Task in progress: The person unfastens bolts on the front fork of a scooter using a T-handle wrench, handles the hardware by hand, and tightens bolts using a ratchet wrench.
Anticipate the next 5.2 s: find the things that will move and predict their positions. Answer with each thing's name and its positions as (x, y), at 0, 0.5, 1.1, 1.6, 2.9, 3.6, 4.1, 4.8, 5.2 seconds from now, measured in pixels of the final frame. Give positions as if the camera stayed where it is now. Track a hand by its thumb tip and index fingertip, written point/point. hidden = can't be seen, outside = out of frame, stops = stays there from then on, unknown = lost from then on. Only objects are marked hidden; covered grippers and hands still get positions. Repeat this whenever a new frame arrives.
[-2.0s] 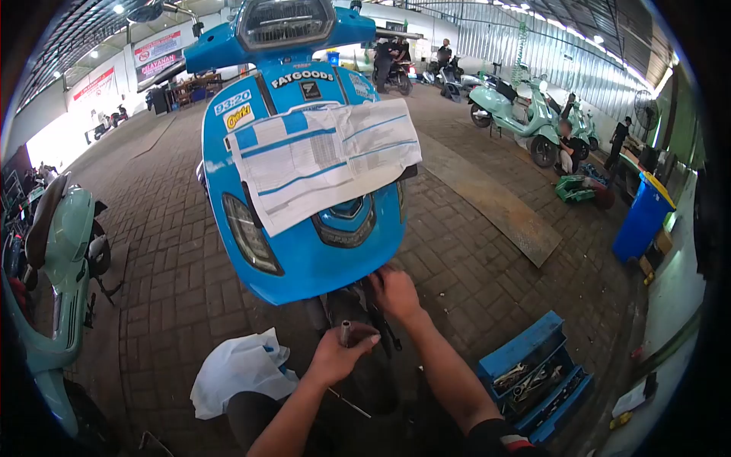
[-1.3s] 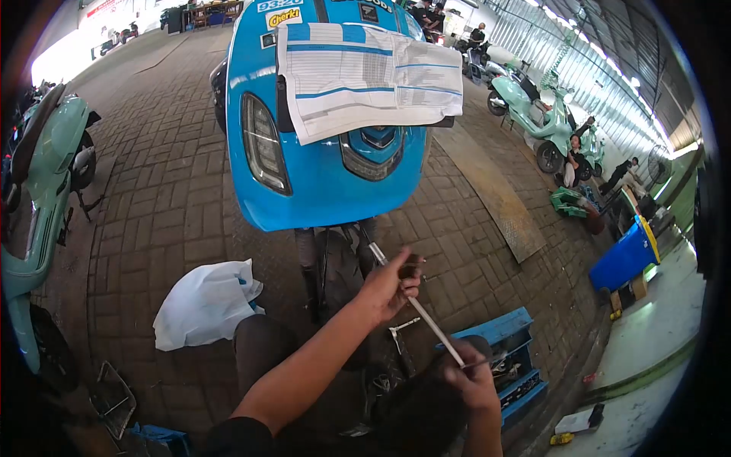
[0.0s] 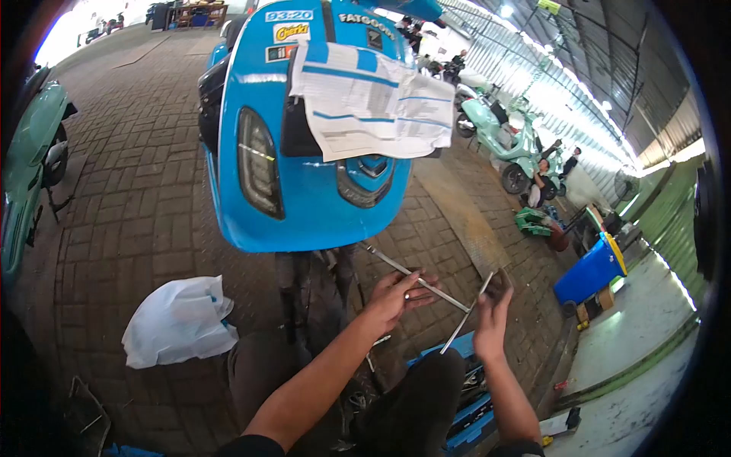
left hand: (416, 272)/(424, 272) (436, 283)/(448, 289) (435, 279)/(444, 288) (428, 275)/(434, 284) (410, 259)/(414, 265) (434, 280)/(444, 291) (437, 281)/(445, 289) (437, 277)/(437, 284) (435, 276)/(436, 281)
right hand: (471, 302)/(471, 290) (473, 308)/(473, 321) (482, 320)/(475, 301) (474, 326)/(476, 315) (470, 328)/(457, 312) (467, 305)/(452, 331) (468, 316)/(472, 324) (470, 312)/(471, 302) (482, 320)/(476, 307)

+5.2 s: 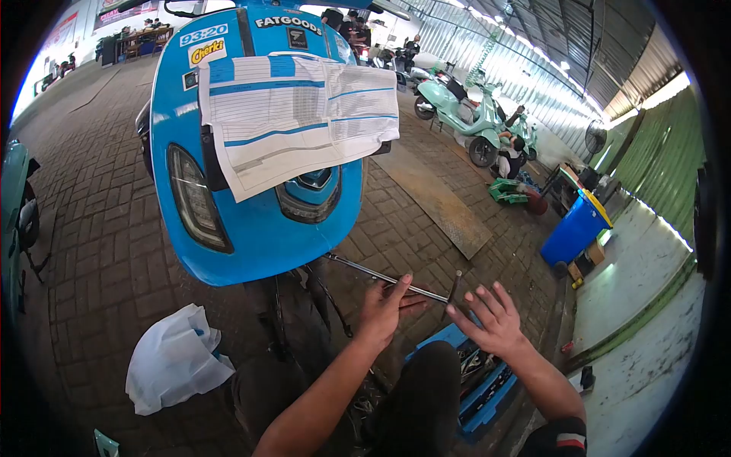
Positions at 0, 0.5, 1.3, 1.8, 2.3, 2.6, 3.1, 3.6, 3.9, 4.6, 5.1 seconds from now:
chrome T-handle wrench: (389, 280) (392, 278) (383, 274) (387, 280) (386, 273) (380, 274) (374, 282) (385, 271) (388, 269) (389, 259) (390, 256)
left hand: (407, 277)/(409, 281) (402, 274)/(405, 279) (400, 269)/(405, 277) (394, 273)/(400, 281) (390, 264)/(398, 276) (390, 267)/(399, 277) (387, 282)/(397, 293) (386, 267)/(400, 270) (389, 264)/(401, 265) (385, 258)/(398, 261) (385, 257)/(396, 260)
right hand: (466, 314)/(456, 304) (464, 303)/(462, 295) (442, 302)/(425, 287) (442, 264)/(427, 272) (444, 291)/(444, 291) (432, 287)/(429, 305) (423, 313)/(419, 302) (423, 295)/(422, 289) (435, 272)/(416, 283) (470, 264)/(472, 249) (458, 283)/(464, 265)

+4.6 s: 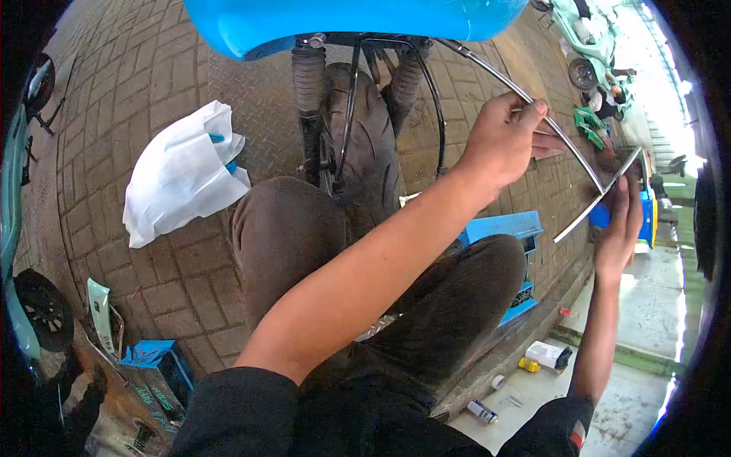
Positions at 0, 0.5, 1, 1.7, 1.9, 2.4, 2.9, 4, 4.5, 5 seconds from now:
left hand: (542, 100)/(549, 115) (543, 98)/(550, 113) (539, 100)/(542, 113) (536, 90)/(538, 104) (537, 87)/(538, 100) (535, 87)/(536, 99) (531, 83)/(532, 97) (532, 83)/(531, 92) stops
right hand: (623, 183)/(625, 167) (602, 195)/(609, 177) (604, 191)/(608, 179) (612, 181)/(596, 183) (621, 181)/(631, 158) (616, 179)/(636, 154) (616, 184)/(628, 154) (586, 164)/(595, 146) (578, 145)/(583, 172) (624, 188)/(633, 162)

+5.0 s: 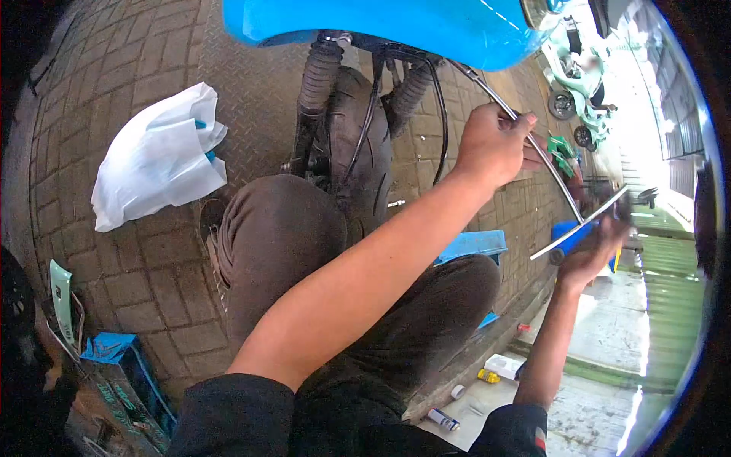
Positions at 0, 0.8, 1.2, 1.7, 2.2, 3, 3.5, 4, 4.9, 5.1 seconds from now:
chrome T-handle wrench: (525, 133) (524, 129) (525, 128) (522, 133) (532, 146) (523, 121) (532, 135) (524, 125) (519, 122) (519, 121)
left hand: (531, 115)/(529, 123) (527, 114)/(521, 123) (530, 113)/(523, 123) (529, 113)/(522, 124) (528, 107)/(527, 119) (528, 107)/(518, 129) (600, 328)/(610, 287) (640, 270)/(622, 246) (664, 238)/(646, 223) (656, 208)/(648, 201)
right hand: (600, 218)/(610, 196) (606, 202)/(602, 193) (565, 190)/(573, 186) (572, 184)/(556, 197) (586, 227)/(592, 210) (588, 176)/(574, 198) (567, 202)/(578, 193) (566, 191)/(572, 182) (560, 185)/(561, 175) (559, 183)/(559, 173)

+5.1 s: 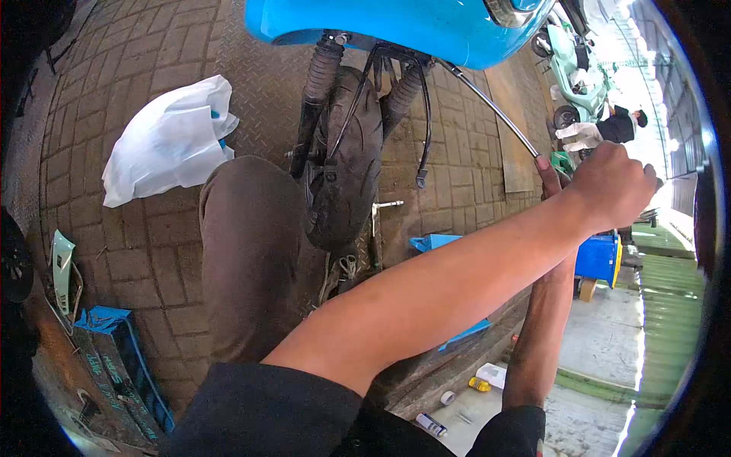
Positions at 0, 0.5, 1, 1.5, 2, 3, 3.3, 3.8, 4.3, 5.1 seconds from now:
chrome T-handle wrench: (504, 117) (498, 120) (496, 141) (524, 196) (496, 174) (501, 160) (520, 151) (523, 162) (536, 159) (523, 160)
scooter front wheel and fork: (344, 158) (344, 158) (344, 158) (349, 157) (380, 159) (366, 143) stops
left hand: (639, 194)/(631, 187) (629, 220)/(622, 196) (316, 105)/(288, 72) (334, 97)/(314, 70) (366, 109)/(341, 82) (405, 121)/(386, 91) (411, 122)/(389, 92) (506, 174)/(480, 166) (536, 149)/(532, 162) (529, 145)/(525, 158)
right hand: (545, 177)/(546, 169) (532, 185)/(542, 174) (522, 188)/(513, 205) (546, 233)/(533, 247) (530, 230)/(523, 242) (529, 219)/(528, 237) (556, 198)/(551, 211) (566, 196)/(562, 188) (565, 236)/(584, 210) (567, 206)/(546, 211)

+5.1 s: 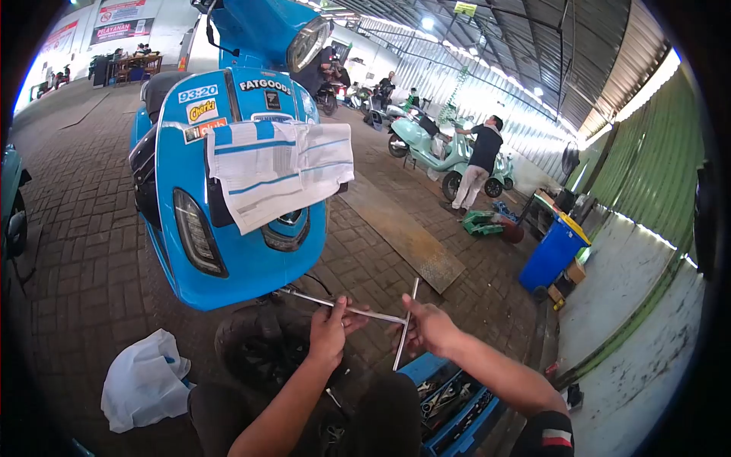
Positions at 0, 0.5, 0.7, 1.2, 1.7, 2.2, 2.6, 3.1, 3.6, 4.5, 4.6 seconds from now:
left hand: (342, 297)/(352, 303) (341, 296)/(351, 303) (340, 296)/(349, 303) (338, 294)/(349, 302) (336, 294)/(345, 301) (333, 293)/(342, 300) (334, 293)/(341, 300) (331, 292)/(341, 298) (324, 289)/(336, 297) (349, 297)/(360, 302) (348, 297)/(359, 302)
right hand: (403, 307)/(394, 322) (398, 337)/(402, 299) (407, 295)/(398, 326) (397, 329)/(402, 304) (412, 332)/(401, 307) (405, 286)/(398, 311) (406, 333)/(407, 300) (406, 304)/(419, 287) (408, 289)/(402, 320) (409, 296)/(409, 328) (410, 299)/(416, 296)

